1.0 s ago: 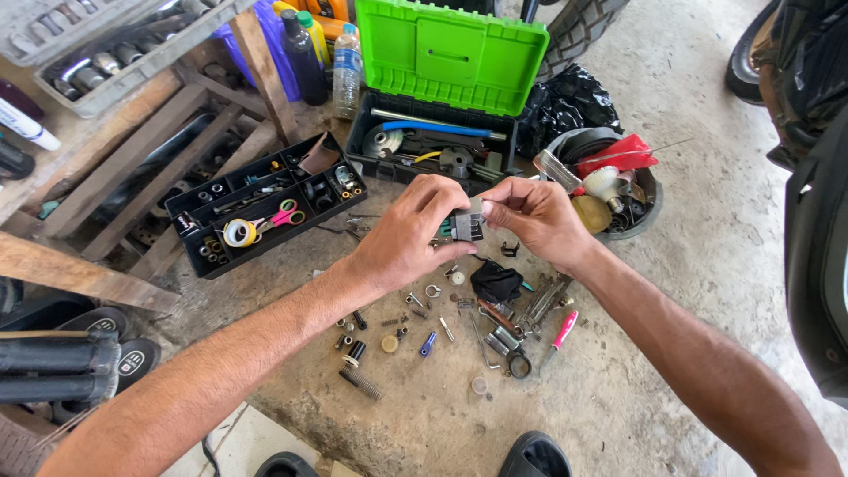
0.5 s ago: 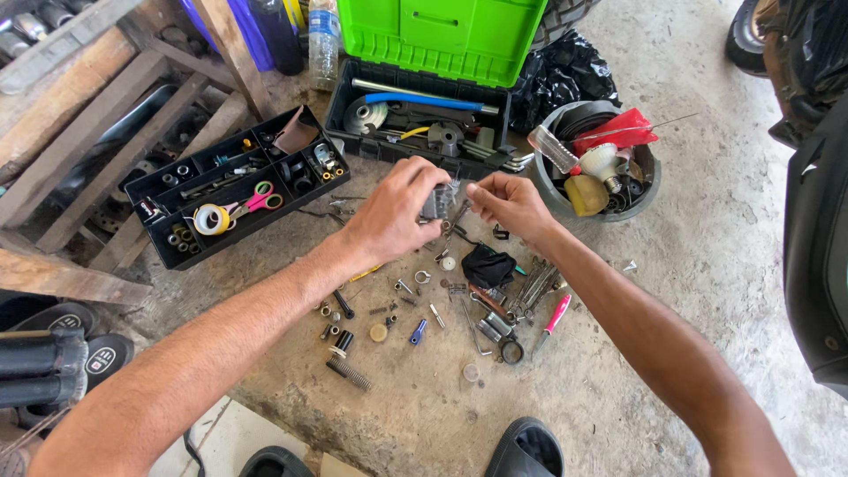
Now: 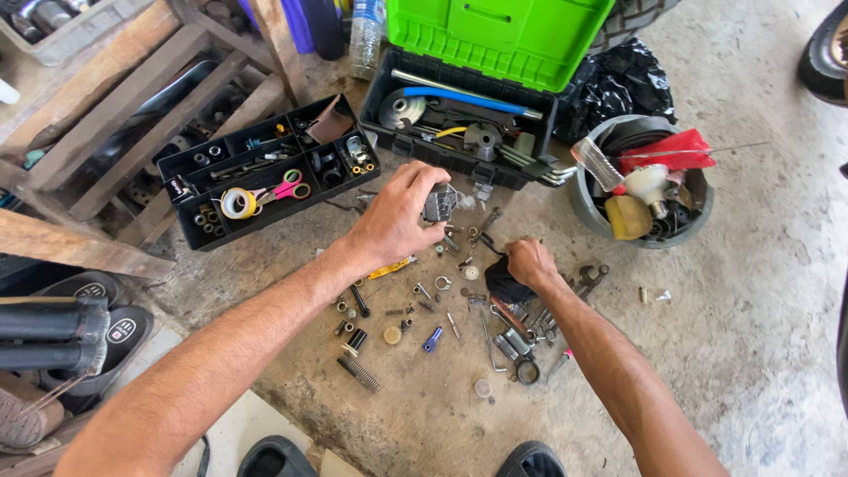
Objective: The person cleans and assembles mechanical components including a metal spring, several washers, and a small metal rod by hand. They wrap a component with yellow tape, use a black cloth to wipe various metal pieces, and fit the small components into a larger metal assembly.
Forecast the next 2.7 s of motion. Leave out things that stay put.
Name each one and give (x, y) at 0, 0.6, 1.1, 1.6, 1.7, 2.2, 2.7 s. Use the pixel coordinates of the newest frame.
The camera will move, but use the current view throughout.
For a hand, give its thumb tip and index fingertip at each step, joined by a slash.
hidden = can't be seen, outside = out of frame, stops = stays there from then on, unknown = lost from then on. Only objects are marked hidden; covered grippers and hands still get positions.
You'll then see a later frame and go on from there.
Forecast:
grey metal component with teal parts: (440, 203) (436, 202) (438, 196) (449, 205) (448, 207) (449, 210) (461, 222)
small wire brush with black and teal handle: (504, 253) (501, 240) (528, 200) (506, 235) (529, 215) (486, 264) (542, 199)
left hand: (441, 227)/(445, 182) (436, 221)/(437, 184) (449, 225)/(443, 173) (452, 234)/(450, 184) (452, 234)/(450, 185) (455, 240)/(455, 188) (464, 250)/(464, 199)
right hand: (513, 255)/(508, 252) (503, 243)/(505, 235) (532, 203)/(522, 201) (504, 228)/(499, 215) (533, 206)/(528, 198) (493, 260)/(495, 250) (515, 218)/(503, 206)

